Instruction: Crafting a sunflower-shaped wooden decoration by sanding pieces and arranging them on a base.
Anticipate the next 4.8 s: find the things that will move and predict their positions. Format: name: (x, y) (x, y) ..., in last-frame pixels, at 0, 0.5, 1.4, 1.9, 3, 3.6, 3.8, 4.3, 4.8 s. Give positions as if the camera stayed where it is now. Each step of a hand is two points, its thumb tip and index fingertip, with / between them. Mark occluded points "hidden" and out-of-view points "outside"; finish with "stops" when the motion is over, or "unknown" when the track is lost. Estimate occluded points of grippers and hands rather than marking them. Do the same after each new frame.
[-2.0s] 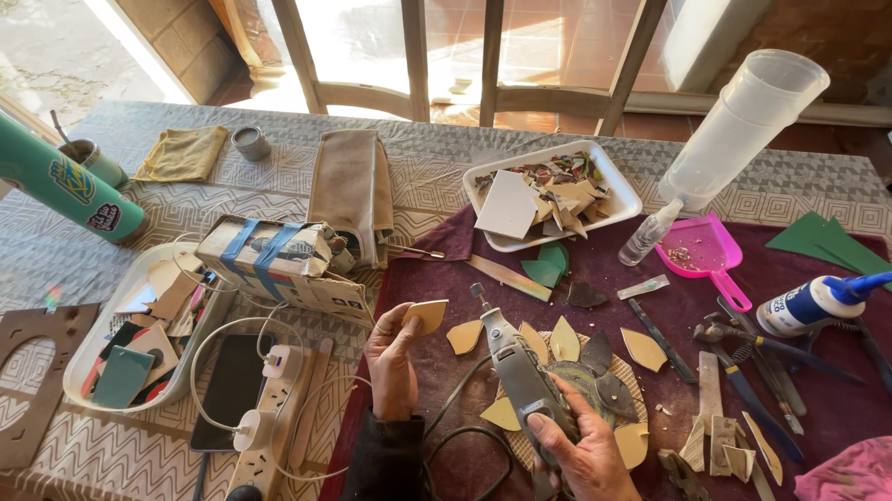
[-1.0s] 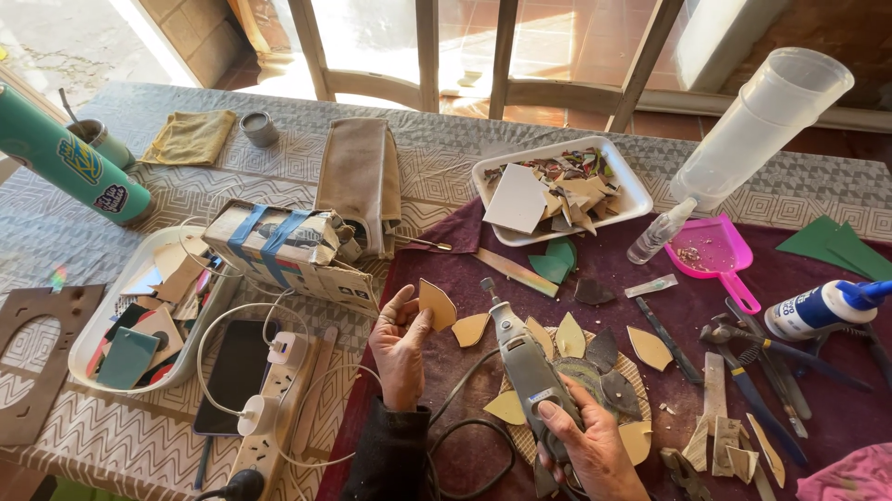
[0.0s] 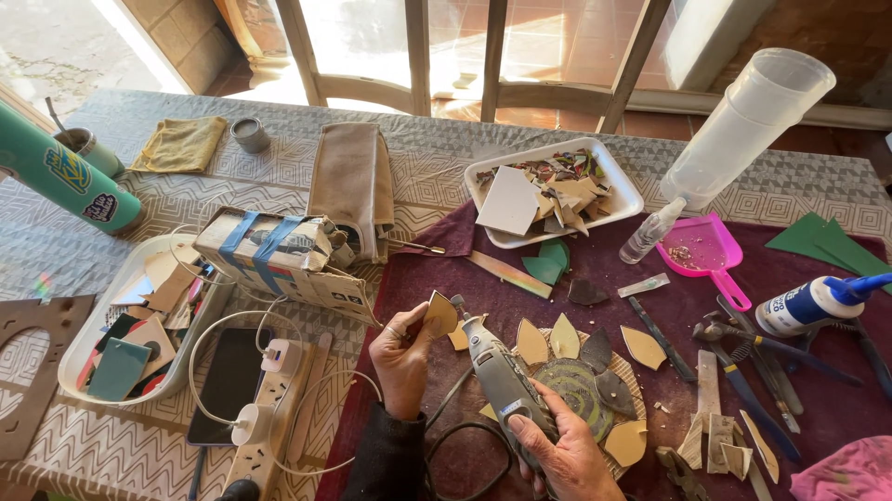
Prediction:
tan petal piece: (440, 315) (444, 316) (442, 313) (437, 312) (430, 310) (439, 311) (439, 310) (400, 307) (428, 312)
left hand: (434, 321)/(431, 303) (441, 324)/(436, 306) (438, 322)/(433, 304) (433, 322)/(426, 303) (427, 322)/(420, 307) (435, 324)/(432, 309) (437, 322)/(432, 307) (396, 316)/(382, 304) (421, 317)/(418, 308)

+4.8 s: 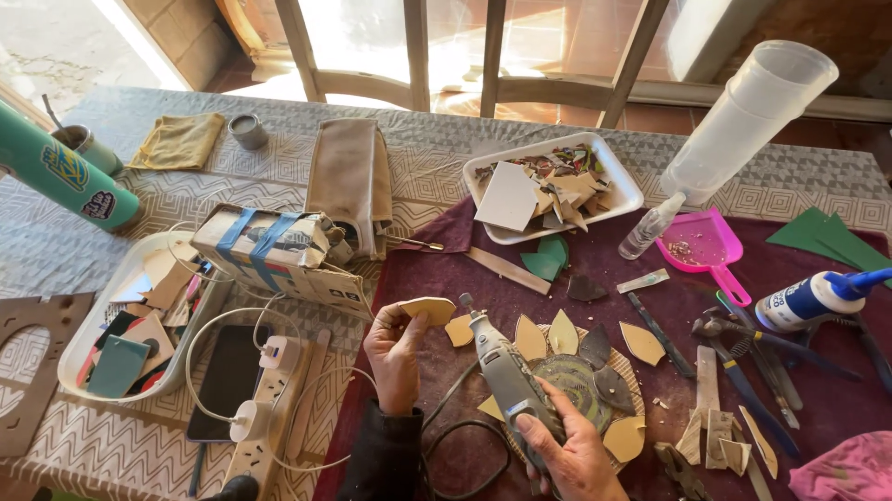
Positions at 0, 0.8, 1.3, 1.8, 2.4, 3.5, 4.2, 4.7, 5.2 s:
left hand: (419, 314)/(417, 306) (433, 319)/(430, 313) (429, 318)/(426, 312) (435, 319)/(431, 314) (428, 316)/(424, 311) (413, 314)/(406, 311) (426, 318)/(419, 314) (434, 319)/(430, 316) (440, 320)/(433, 319)

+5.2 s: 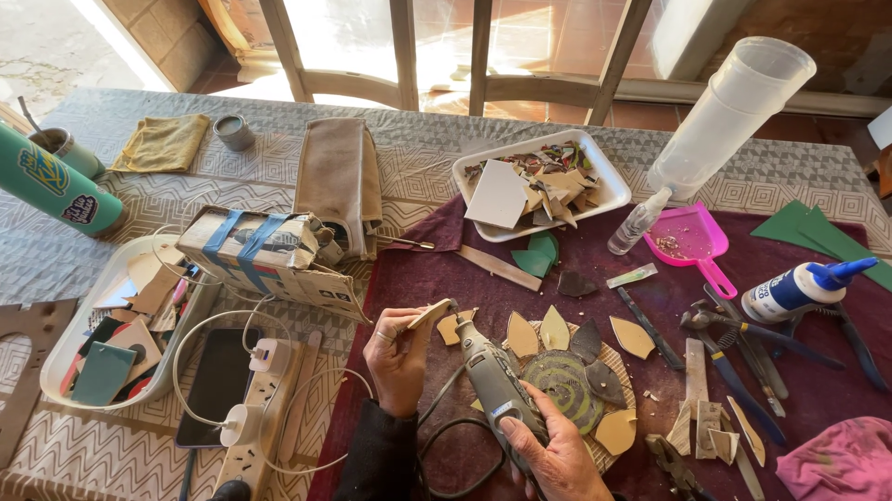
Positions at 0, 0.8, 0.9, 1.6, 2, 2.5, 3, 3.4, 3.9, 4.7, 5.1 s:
left hand: (430, 320)/(423, 319) (433, 322)/(428, 323) (433, 322)/(426, 321) (414, 318)/(406, 310) (421, 319)/(414, 312) stops

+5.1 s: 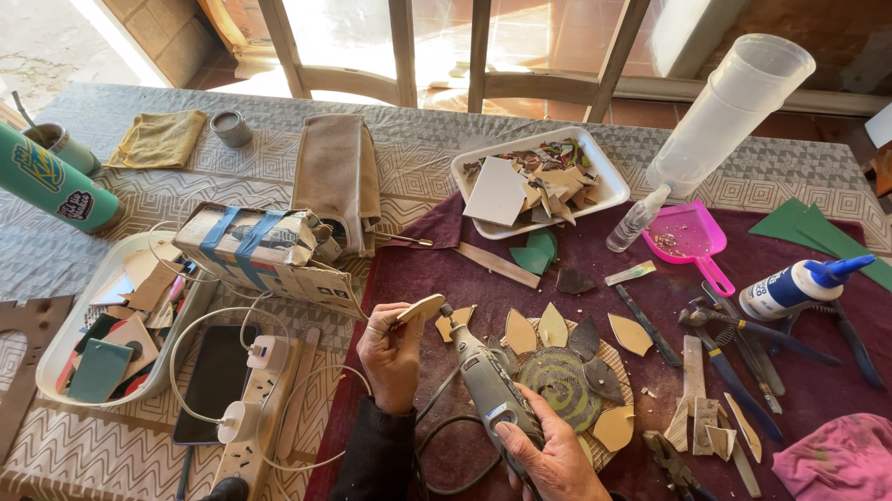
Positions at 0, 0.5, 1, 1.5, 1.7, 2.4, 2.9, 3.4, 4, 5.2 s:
gray rotary tool: (492, 390) (493, 390) (502, 376) (492, 389) (496, 387) (515, 368) (397, 149) (401, 248) (423, 269) (423, 269)
tan petal piece: (421, 309) (422, 310) (413, 306) (415, 309) (410, 305) (368, 310) (314, 380) (453, 406) (431, 382) (703, 374)
left hand: (420, 315)/(414, 310) (421, 315)/(415, 312) (408, 312)/(400, 307) (414, 314)/(406, 308) (406, 313)/(399, 308) (344, 310)/(347, 309) (323, 381)/(291, 342) (447, 419)/(430, 395) (428, 401)/(408, 384) (508, 371)/(515, 325)
right hand: (503, 428)/(508, 384) (502, 424)/(509, 384) (516, 415)/(517, 375) (505, 427)/(508, 384) (508, 422)/(512, 387) (547, 396)/(514, 397) (414, 167)/(378, 191) (394, 252)/(391, 256) (439, 313)/(433, 288) (743, 372)/(729, 359)

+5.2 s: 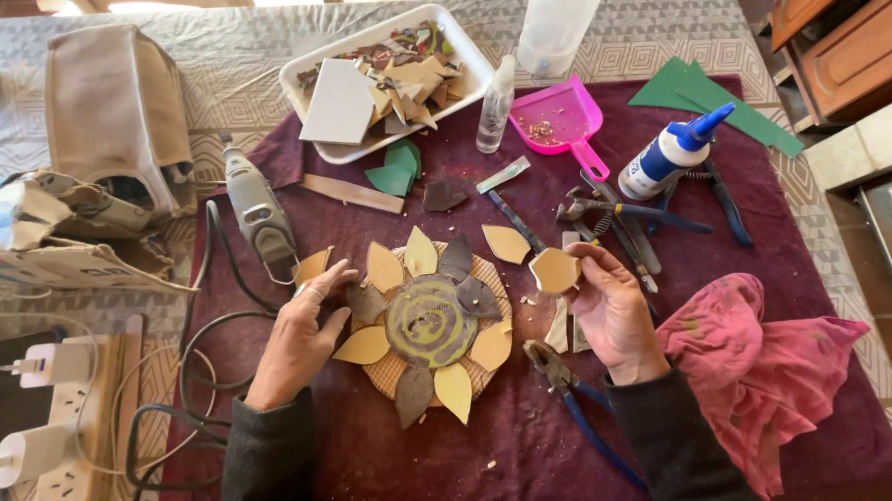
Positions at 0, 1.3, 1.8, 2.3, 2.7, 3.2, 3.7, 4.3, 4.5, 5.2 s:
left hand: (348, 312)/(345, 258) (331, 285)/(326, 255) (362, 268)/(385, 232) (359, 272)/(370, 225) (368, 272)/(365, 225) (370, 265)/(365, 224) (334, 320)/(336, 263) (335, 311)/(339, 260) (325, 301)/(323, 258) (346, 378)/(316, 324)
right hand: (589, 259)/(576, 249) (462, 319)/(472, 273) (501, 303)/(482, 264) (506, 301)/(488, 280) (505, 302)/(496, 260) (498, 304)/(486, 257) (514, 289)/(510, 260) (502, 291)/(499, 263) (516, 265)/(522, 263) (544, 243)/(535, 234)

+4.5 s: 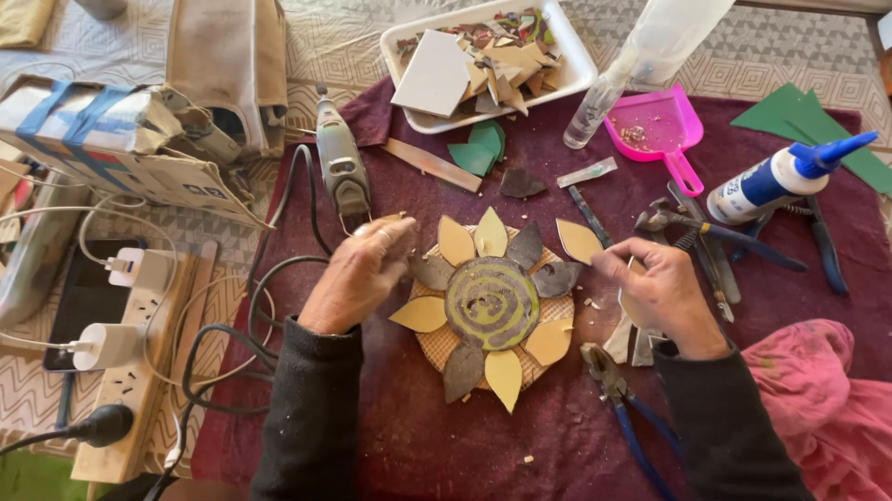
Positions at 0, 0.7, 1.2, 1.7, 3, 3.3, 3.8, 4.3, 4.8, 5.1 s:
tan petal piece: hidden (613, 271) (610, 271) (558, 300) (407, 353) (416, 353) (423, 352) stops
tan petal piece: (549, 341) (549, 341) (549, 341) (549, 341) (549, 341) (543, 345) (542, 342) (546, 342) (554, 341) (569, 343)
pale yellow petal piece: (420, 315) (413, 319) (412, 310) (439, 314) (412, 308) stops
left hand: (403, 260)/(411, 217) (408, 339)/(392, 280) (403, 330)/(388, 277) (465, 340)/(460, 281) (380, 369)/(380, 363) (387, 373)/(390, 368) (405, 382)/(400, 362) (407, 378)/(399, 361) (426, 380)/(410, 353) (505, 424)/(506, 395)
right hand: (594, 264)/(599, 264) (627, 247)/(619, 237) (624, 253)/(615, 240) (584, 292)/(572, 262) (568, 352)/(559, 320) (555, 377)/(546, 334) (549, 379)/(540, 324) (550, 373)/(543, 319) (548, 363)/(561, 313) (557, 356)/(580, 315)

